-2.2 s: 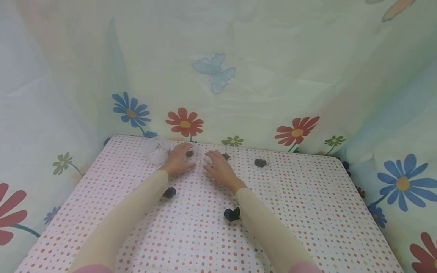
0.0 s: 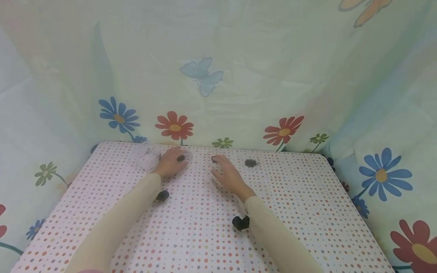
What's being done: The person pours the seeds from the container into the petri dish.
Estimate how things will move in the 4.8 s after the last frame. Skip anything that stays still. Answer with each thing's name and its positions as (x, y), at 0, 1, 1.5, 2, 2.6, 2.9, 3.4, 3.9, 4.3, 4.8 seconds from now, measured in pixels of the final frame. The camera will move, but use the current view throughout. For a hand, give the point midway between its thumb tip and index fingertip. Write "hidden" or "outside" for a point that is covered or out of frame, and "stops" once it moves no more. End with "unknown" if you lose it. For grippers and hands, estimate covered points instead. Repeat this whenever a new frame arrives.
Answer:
right hand: (221, 164) (228, 171) (227, 174) (226, 179) (223, 186) (222, 188) (222, 191) (221, 188) (222, 186) (223, 183)

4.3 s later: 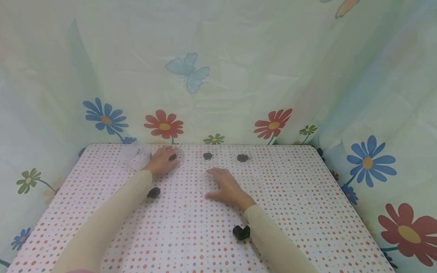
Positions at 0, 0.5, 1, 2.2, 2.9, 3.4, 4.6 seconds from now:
clear petri dish lid: (214, 179) (215, 176) (215, 172) (213, 164) (212, 161) (211, 160) (210, 158)
right hand: (215, 183) (216, 179) (218, 174) (219, 165) (218, 162) (217, 162) (217, 159)

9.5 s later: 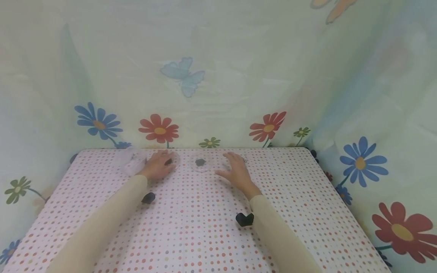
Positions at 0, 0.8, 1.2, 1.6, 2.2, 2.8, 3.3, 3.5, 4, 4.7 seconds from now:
clear petri dish lid: hidden hidden hidden (246, 184) (246, 186) (246, 187) (246, 187) (246, 187) (246, 184) (245, 173)
right hand: (229, 163) (243, 170) (246, 174) (248, 179) (249, 185) (250, 188) unknown

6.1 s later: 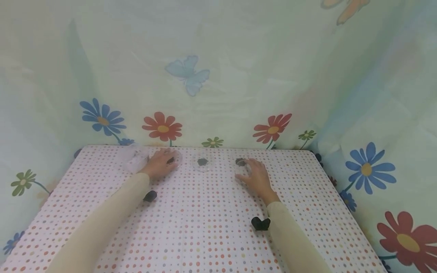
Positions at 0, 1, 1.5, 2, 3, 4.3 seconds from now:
clear petri dish lid: (243, 167) (242, 163) (242, 163) (242, 161) (242, 161) (235, 161)
right hand: (250, 168) (248, 164) (247, 162) (247, 159) (246, 157) (239, 159)

